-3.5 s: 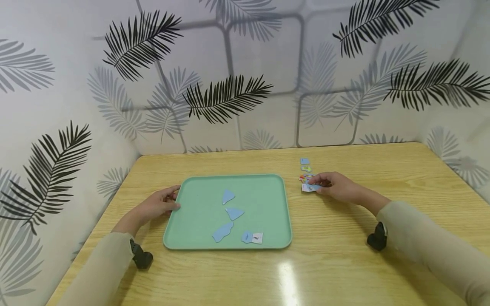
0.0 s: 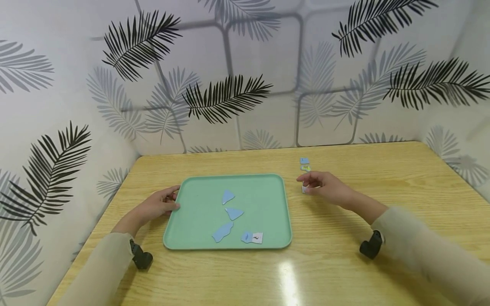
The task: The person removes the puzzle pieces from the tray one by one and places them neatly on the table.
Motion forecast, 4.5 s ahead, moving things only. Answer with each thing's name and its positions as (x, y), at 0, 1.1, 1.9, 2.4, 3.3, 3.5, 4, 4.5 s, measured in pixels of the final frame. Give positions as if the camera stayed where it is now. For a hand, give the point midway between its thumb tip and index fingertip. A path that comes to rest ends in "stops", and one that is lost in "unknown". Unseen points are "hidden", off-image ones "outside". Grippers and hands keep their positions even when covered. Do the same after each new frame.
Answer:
right hand: (299, 183) (262, 212) (253, 227) stops

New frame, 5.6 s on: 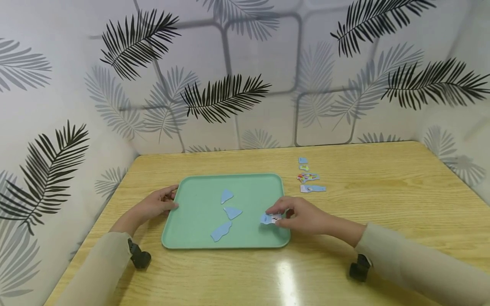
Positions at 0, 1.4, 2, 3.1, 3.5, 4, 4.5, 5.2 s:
short blue and white puzzle piece: (270, 218) (313, 202) (317, 199) (315, 199) stops
right hand: (270, 213) (309, 198) (312, 196) (311, 196) (310, 195) (311, 195) (311, 195) (307, 193)

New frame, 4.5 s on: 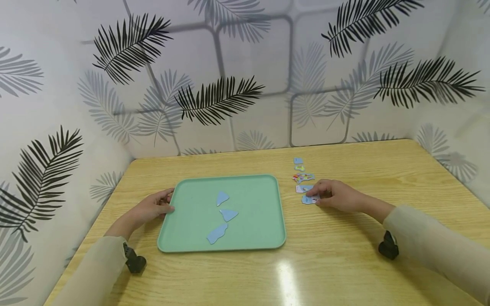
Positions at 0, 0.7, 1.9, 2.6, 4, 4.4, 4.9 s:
right hand: (307, 195) (302, 193) (249, 187) (228, 191) (224, 195) stops

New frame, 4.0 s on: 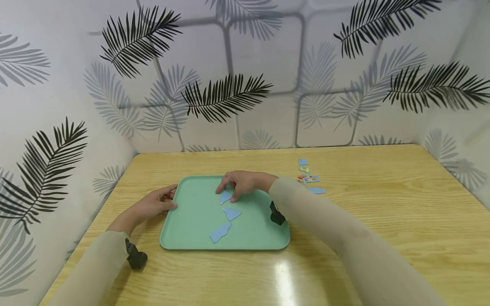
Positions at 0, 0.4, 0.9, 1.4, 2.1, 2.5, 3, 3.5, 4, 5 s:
triangular blue puzzle piece: (225, 196) (225, 197) (226, 196) (226, 195) (238, 194) (249, 196) (265, 195) (283, 198) (305, 201) (321, 212)
right hand: (227, 194) (228, 194) (228, 194) (229, 193) (239, 193) (249, 194) (264, 194) (281, 196) (299, 200) (313, 210)

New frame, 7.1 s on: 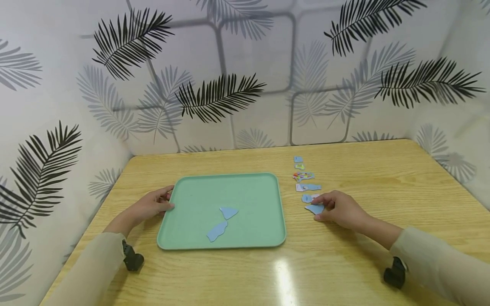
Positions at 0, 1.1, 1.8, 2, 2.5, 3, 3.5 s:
right hand: (309, 206) (309, 205) (289, 196) (279, 197) (253, 200) (237, 206) (232, 208)

